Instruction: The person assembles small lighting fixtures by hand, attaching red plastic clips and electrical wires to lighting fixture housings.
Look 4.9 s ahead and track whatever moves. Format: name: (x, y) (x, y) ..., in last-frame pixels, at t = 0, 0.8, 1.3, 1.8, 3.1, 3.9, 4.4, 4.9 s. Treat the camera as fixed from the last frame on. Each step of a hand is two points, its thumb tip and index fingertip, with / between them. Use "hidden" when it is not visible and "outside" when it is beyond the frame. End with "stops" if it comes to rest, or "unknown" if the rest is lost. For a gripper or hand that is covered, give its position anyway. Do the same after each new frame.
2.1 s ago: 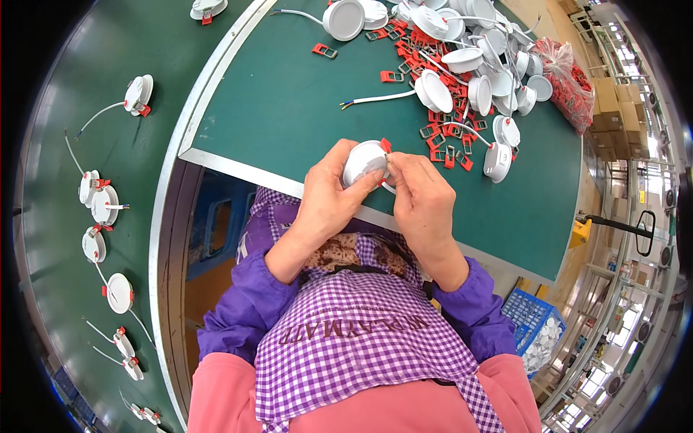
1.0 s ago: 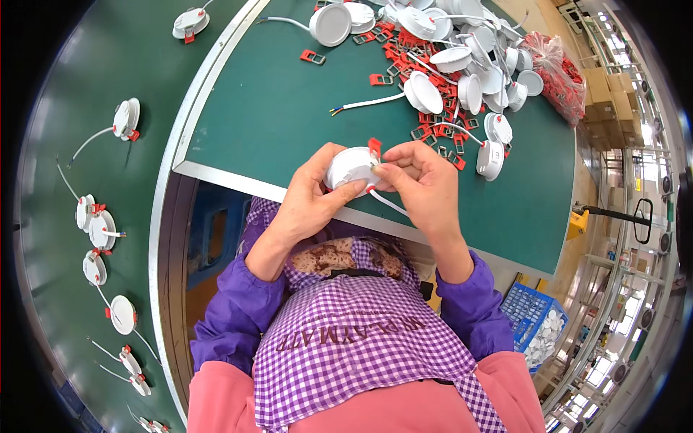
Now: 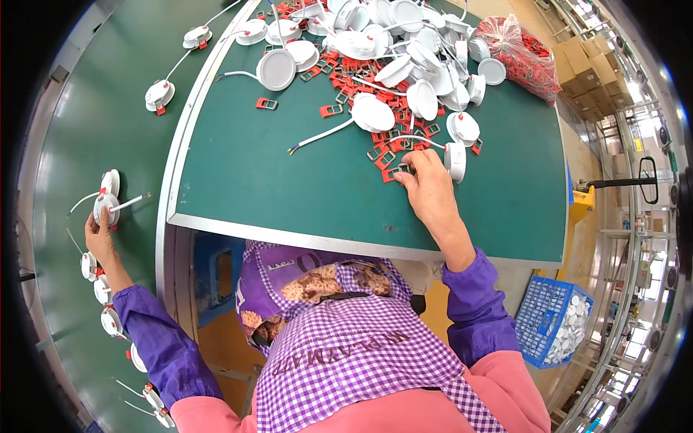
white round downlight with wire: (106, 210) (125, 262) stops
white round downlight with wire: (371, 113) (351, 97) (338, 190) (324, 192) (325, 192) (331, 193) (334, 192) (317, 194)
red spring clip: (392, 173) (396, 176) (355, 168) (357, 173) (342, 176) (353, 173) (356, 171) (346, 201)
left hand: (101, 209)/(93, 209) (342, 117)/(344, 92) (341, 200)/(341, 179) (331, 195)/(317, 182) (336, 195)/(318, 192) (344, 200)/(325, 197) (343, 201)/(325, 190) (314, 202)/(315, 185)
right hand: (399, 174)/(408, 161) (417, 170)/(415, 163) (369, 175)/(367, 167) (366, 189)/(364, 181) (354, 193)/(353, 184) (359, 191)/(362, 182) (355, 191)/(360, 162) (415, 174)/(417, 168)

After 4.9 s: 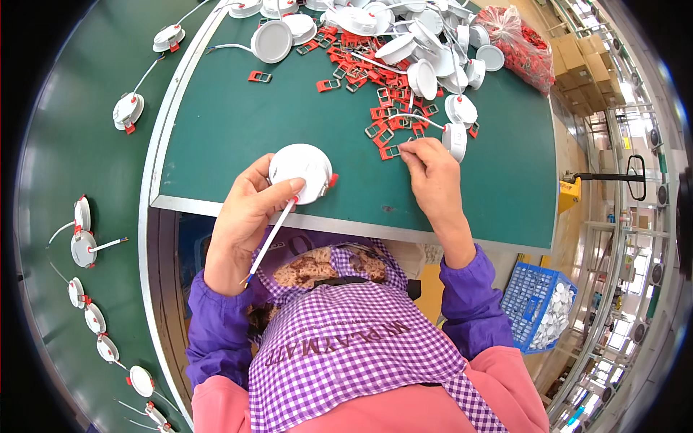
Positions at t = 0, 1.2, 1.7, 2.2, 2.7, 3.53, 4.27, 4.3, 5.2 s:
white round downlight with wire: (300, 173) (329, 170) (320, 172) (323, 171) (323, 171) (322, 172) (218, 150) (198, 153) (119, 198)
red spring clip: (390, 153) (356, 124) (338, 153) (338, 151) (337, 151) (340, 145) (229, 123) (209, 125) hidden
left hand: (297, 181)/(298, 163) (336, 177)/(329, 158) (328, 181)/(318, 163) (330, 178)/(318, 159) (331, 180)/(321, 157) (329, 186)/(323, 162) (215, 155)/(202, 138) (193, 154)/(180, 141) (286, 43)/(263, 40)
right hand: (407, 154)/(408, 148) (357, 135)/(357, 135) (350, 169)/(347, 156) (349, 164)/(348, 157) (349, 166)/(349, 160) (342, 165)/(348, 148) (416, 148)/(421, 140) (414, 147)/(420, 138) (415, 150)/(418, 145)

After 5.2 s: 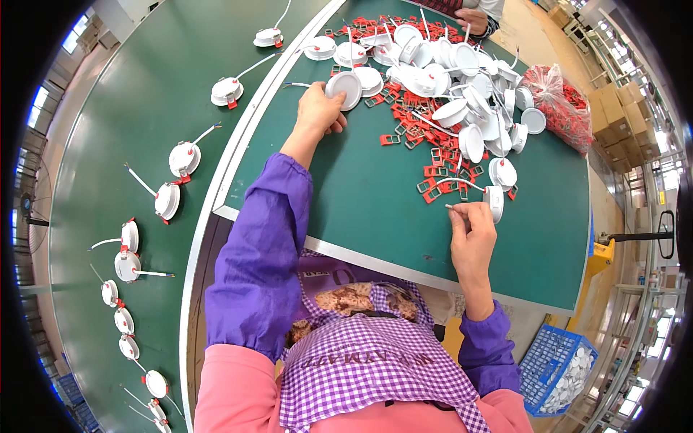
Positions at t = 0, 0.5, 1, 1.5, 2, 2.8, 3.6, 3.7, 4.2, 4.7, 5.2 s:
white round downlight with wire: (343, 91) (379, 196) (382, 207) (383, 210) (384, 208) (387, 201) (391, 206) (389, 205) (363, 194) (371, 197) (378, 194)
red spring clip: (450, 207) (422, 197) (408, 198) (405, 195) (405, 191) (404, 186) (415, 190) (411, 187) (392, 187) hidden hidden
red spring clip: hidden hidden hidden hidden hidden hidden hidden hidden (437, 178) (436, 159) (404, 157)
left hand: (347, 94)/(325, 86) (362, 188)/(371, 172) (385, 216)/(377, 196) (391, 218)/(380, 195) (392, 216)/(380, 194) (394, 212)/(383, 188) (395, 220)/(392, 190) (394, 218)/(389, 188) (371, 206)/(364, 188) (377, 203)/(368, 185) (389, 191)/(384, 176)
right hand: (455, 213)/(457, 208) (429, 201)/(428, 198) (411, 214)/(411, 206) (412, 210)/(412, 202) (416, 204)/(416, 195) (414, 202)/(413, 194) (412, 203)/(422, 183) (411, 202)/(420, 182) (444, 183)/(446, 176) (431, 175)/(436, 172) (415, 169)/(414, 162)

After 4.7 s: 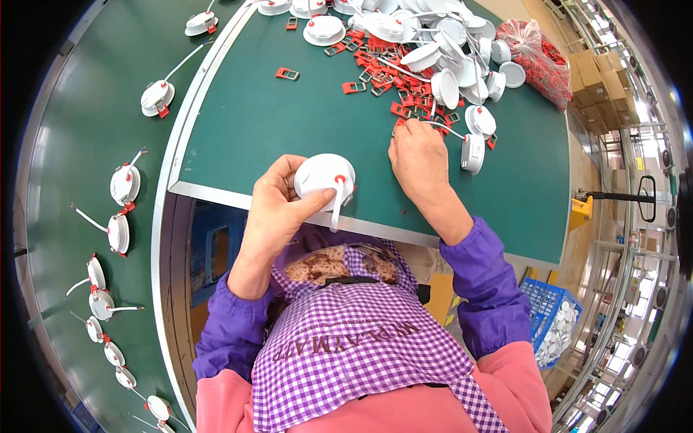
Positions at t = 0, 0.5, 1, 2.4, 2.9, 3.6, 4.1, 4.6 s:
white round downlight with wire: (324, 182) (331, 177) (334, 170) (336, 161) (332, 159) (310, 152) (178, 138) (122, 156)
red spring clip: (400, 124) (358, 131) (351, 141) (348, 141) (348, 138) (327, 128) hidden hidden
left hand: (331, 189)/(318, 168) (343, 175)/(336, 155) (354, 176)/(344, 154) (353, 169)/(345, 151) (350, 166)/(343, 150) (326, 162)/(316, 140) (177, 127)/(167, 122) (108, 153)/(94, 148)
right hand: (394, 143)/(400, 140) (373, 144)/(371, 135) (367, 152)/(365, 143) (363, 158)/(362, 147) (357, 157)/(359, 149) (364, 135)/(367, 121) (406, 144)/(408, 133) (407, 139)/(411, 127)

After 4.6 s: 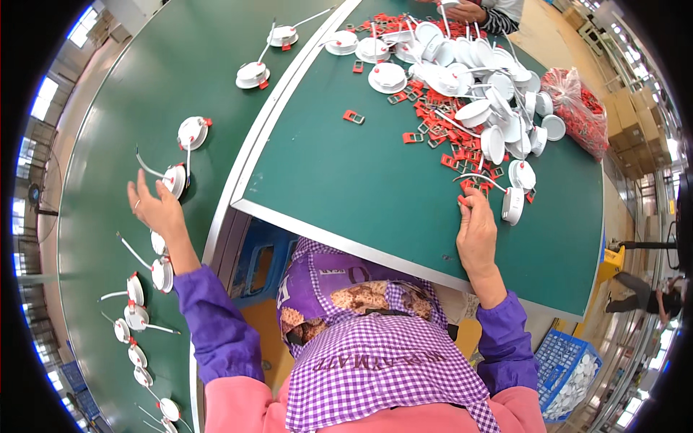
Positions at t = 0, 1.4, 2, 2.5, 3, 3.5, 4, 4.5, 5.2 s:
white round downlight with wire: (387, 77) (401, 199) (401, 205) (404, 209) (408, 203) (409, 201) (412, 204) (407, 200) (412, 185)
red spring clip: (463, 200) (427, 187) (421, 193) (429, 192) (428, 186) (424, 187) (432, 187) (427, 179) (412, 158)
red spring clip: hidden hidden (456, 179) (456, 179) (456, 179) (456, 179) (456, 179) (456, 179) (448, 164)
left hand: (158, 178)/(143, 170) (407, 204)/(401, 183) (408, 212)/(402, 192) (413, 214)/(407, 195) (416, 209)/(409, 191) (415, 208)/(408, 187) (417, 216)/(413, 191) (414, 207)/(406, 186) (391, 179)/(398, 161)
right hand: (464, 208)/(469, 198) (436, 196)/(438, 187) (426, 210)/(430, 201) (437, 205)/(440, 200) (440, 199)/(441, 188) (436, 209)/(433, 194) (437, 203)/(442, 191) (469, 186)/(471, 177) (446, 169)/(446, 171)

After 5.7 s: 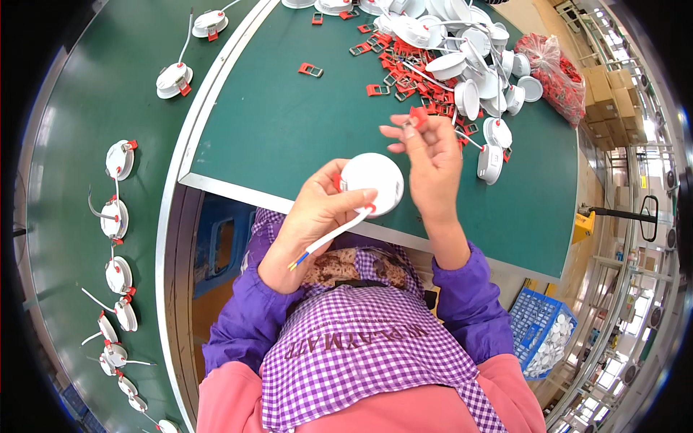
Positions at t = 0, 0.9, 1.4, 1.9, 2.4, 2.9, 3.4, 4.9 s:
white round downlight with wire: (371, 184) (350, 158) (350, 155) (356, 159) (351, 151) (353, 148) (353, 147) (203, 116)
red spring clip: (337, 182) (323, 177) (325, 176) (330, 175) (326, 171) (327, 168) (329, 168) hidden
red spring clip: (417, 118) (381, 143) (375, 141) (381, 136) (378, 134) (378, 131) (374, 131) (217, 90)
left hand: (369, 189)/(360, 164) (357, 163)/(340, 147) (361, 164)/(344, 144) (367, 171)/(352, 152) (365, 160)/(348, 146) (366, 158)/(348, 141) (368, 156)/(350, 141) (203, 120)/(191, 104)
right hand: (407, 124)/(409, 124) (392, 155)/(391, 147) (385, 152)/(384, 145) (389, 153)/(390, 145) (393, 149)/(390, 138) (391, 146)/(390, 135) (387, 149)/(384, 136) (455, 146)/(460, 134)

